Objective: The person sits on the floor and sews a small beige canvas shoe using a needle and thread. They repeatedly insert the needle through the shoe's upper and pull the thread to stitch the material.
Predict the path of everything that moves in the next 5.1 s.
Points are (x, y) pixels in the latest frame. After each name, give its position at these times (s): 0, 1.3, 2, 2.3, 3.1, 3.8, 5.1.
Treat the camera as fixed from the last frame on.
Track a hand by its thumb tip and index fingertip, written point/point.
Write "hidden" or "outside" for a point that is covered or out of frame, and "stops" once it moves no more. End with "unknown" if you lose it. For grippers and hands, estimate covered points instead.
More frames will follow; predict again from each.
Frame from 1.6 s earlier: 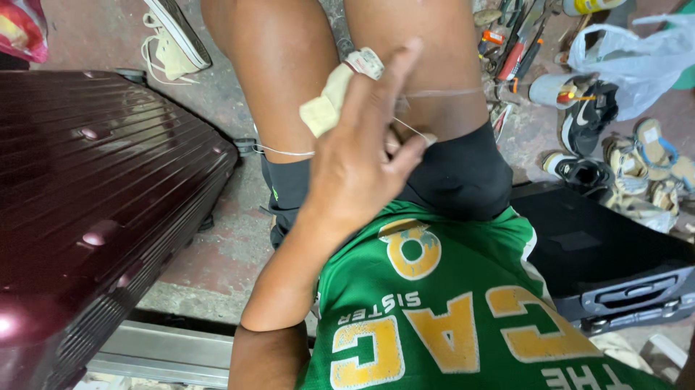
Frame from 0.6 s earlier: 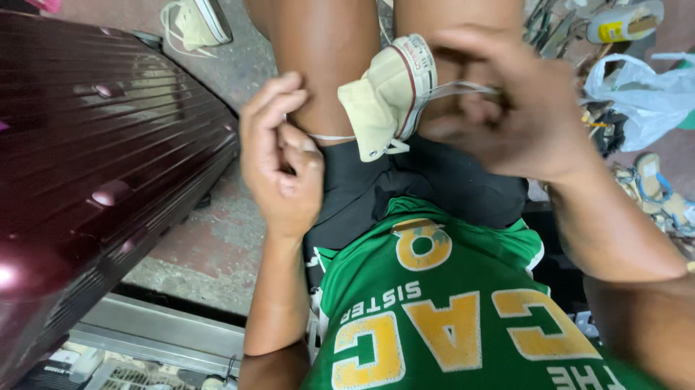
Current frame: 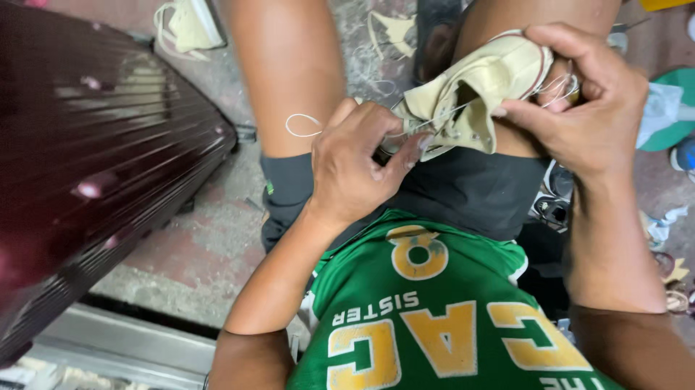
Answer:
beige canvas shoe: (478, 92) (511, 86) (443, 90) (438, 86) (432, 100) (431, 105) (410, 109)
stitching awl with brass-colored handle: hidden (582, 100) (523, 101) (497, 101) hidden hidden (616, 84)
white sewing thread: (424, 122) (571, 82) (519, 89) (487, 89) (527, 96) (513, 86) (517, 55)
left hand: (417, 140)/(390, 137) (479, 97)/(475, 80) (442, 100)/(441, 85) (432, 102)/(432, 81) (426, 112)/(431, 86) (421, 123)/(429, 106) (378, 84)/(404, 50)
right hand: (493, 103)/(532, 38) (514, 106)/(553, 37) (484, 168)/(541, 48) (446, 120)/(507, 44) (544, 95)/(546, 111) (545, 50)/(534, 77) (606, 52)/(590, 62)

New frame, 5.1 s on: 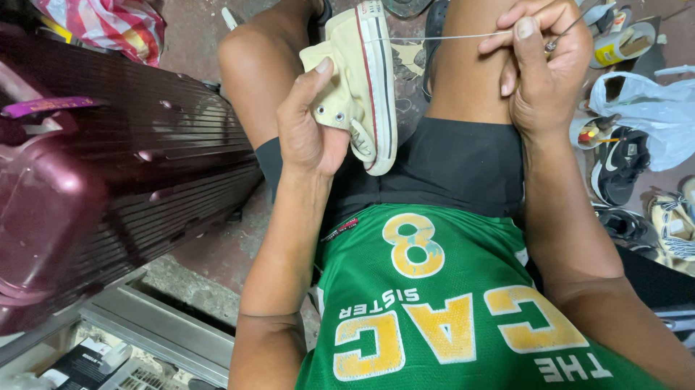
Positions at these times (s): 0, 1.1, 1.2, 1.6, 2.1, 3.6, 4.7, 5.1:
beige canvas shoe: (356, 87) (368, 102) (370, 102) (379, 101) (385, 98) (372, 99) (396, 98) (394, 96)
stitching awl with brass-colored handle: (551, 47) (523, 69) (520, 71) (482, 75) (439, 109) (462, 127) hidden hidden
white sewing thread: (451, 37) (447, 64) (450, 73) (452, 73) (461, 40) stops
left hand: (321, 67)/(347, 44) (350, 90)/(366, 72) (356, 92)/(373, 75) (378, 97)/(389, 79) (383, 93)/(393, 78) (382, 107)/(383, 91) (419, 100)/(422, 96) (406, 116)/(405, 107)
right hand: (527, 20)/(524, 33) (512, 35)/(504, 40) (543, 32)/(518, 39) (490, 92)/(485, 73) (438, 111)/(423, 88) (441, 117)/(419, 89) (458, 96)/(463, 99) (447, 89)/(461, 87)

